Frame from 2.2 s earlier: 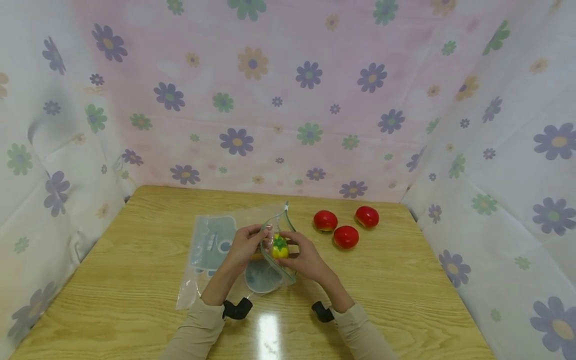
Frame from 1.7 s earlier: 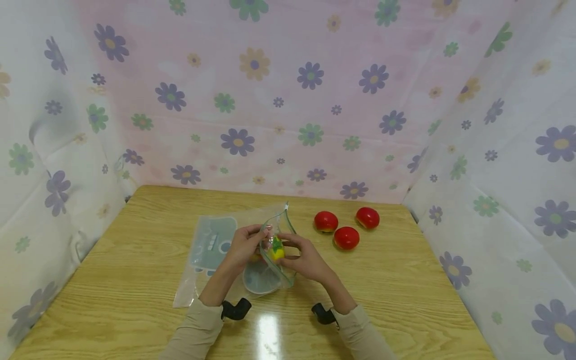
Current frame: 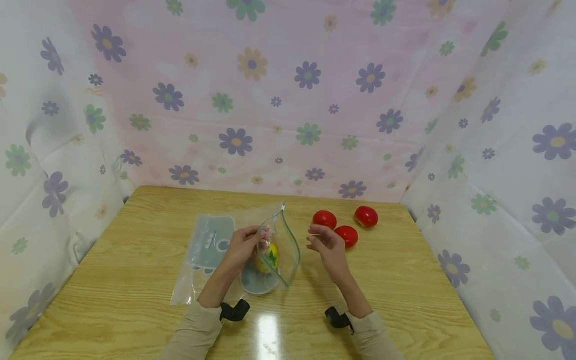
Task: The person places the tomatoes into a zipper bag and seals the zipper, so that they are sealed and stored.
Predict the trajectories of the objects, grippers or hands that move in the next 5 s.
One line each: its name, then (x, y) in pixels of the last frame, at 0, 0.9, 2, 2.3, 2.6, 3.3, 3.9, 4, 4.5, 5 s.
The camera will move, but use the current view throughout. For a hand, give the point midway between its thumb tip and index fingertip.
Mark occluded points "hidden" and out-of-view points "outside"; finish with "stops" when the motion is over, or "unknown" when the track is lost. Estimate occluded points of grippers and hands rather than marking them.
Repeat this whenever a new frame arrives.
red and yellow tomato: (346, 237) (345, 237) (344, 236) (342, 236) (343, 236) (343, 233) (339, 229) (339, 228) (320, 235) (311, 241)
right hand: (316, 234) (352, 234) (351, 234) (351, 235) (350, 234) (348, 232) (344, 228) (343, 228) (327, 237) (318, 242)

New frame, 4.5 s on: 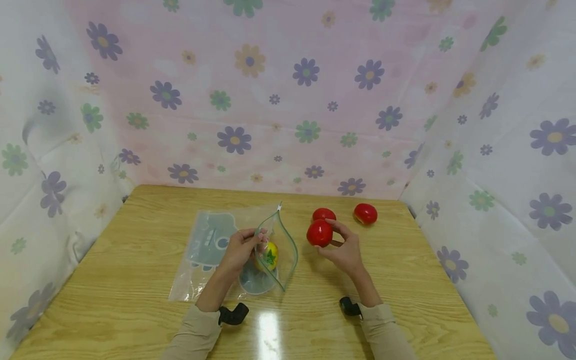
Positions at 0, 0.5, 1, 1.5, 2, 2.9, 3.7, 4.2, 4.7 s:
red and yellow tomato: (320, 233) (310, 238) (301, 244) (296, 248) (290, 252) (284, 260) (280, 257) stops
right hand: (327, 234) (317, 240) (309, 244) (303, 248) (298, 253) (289, 259) (286, 257) (283, 256) (281, 255)

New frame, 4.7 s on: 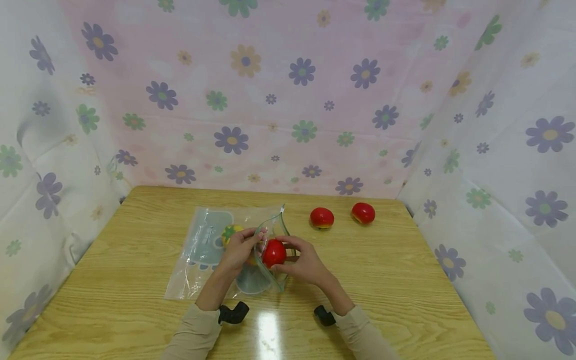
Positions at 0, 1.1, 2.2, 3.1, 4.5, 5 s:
right hand: (278, 254) (277, 254) (277, 254) (280, 251) (333, 226) (338, 222)

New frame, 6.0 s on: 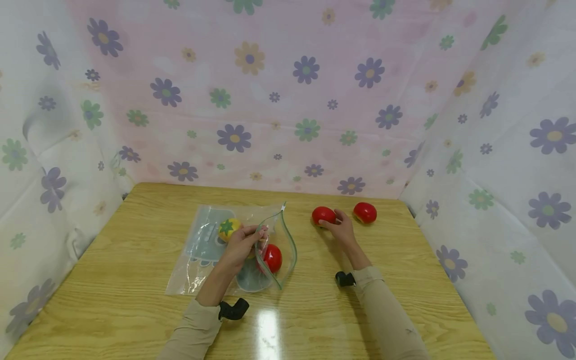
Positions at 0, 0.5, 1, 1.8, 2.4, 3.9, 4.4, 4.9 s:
red and yellow tomato: (324, 216) (322, 216) (321, 214) (318, 217) (314, 223) (308, 235) (299, 253) (289, 263)
right hand: (334, 215) (331, 215) (329, 214) (325, 217) (322, 224) (316, 236) (308, 253) (297, 262)

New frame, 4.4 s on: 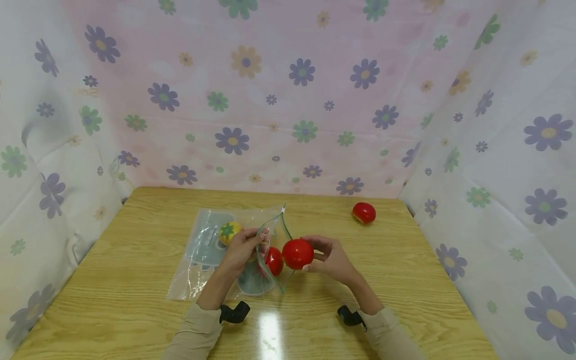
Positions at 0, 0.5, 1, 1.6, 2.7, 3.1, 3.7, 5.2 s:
red and yellow tomato: (298, 254) (288, 264) (284, 262) (283, 260) (282, 263) (283, 261) (279, 258) (270, 263)
right hand: (307, 253) (296, 263) (292, 260) (291, 259) (290, 263) (289, 261) (283, 258) (297, 238)

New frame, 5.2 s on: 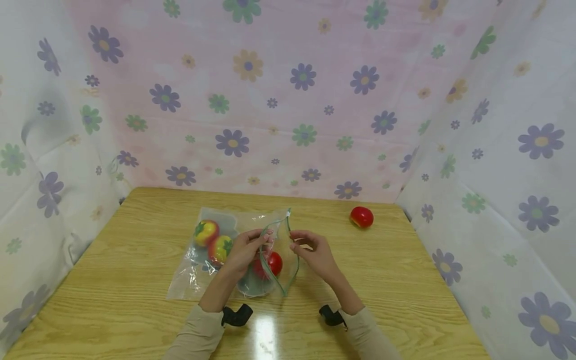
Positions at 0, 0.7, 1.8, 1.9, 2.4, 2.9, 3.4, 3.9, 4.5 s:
red and yellow tomato: (362, 217) (362, 217) (362, 216) (362, 216) (362, 215) (363, 214) (359, 214) (347, 220) (322, 234)
right hand: (295, 241) (342, 221) (373, 216) (373, 216) (372, 215) (374, 213) (367, 215) (354, 219) (328, 235)

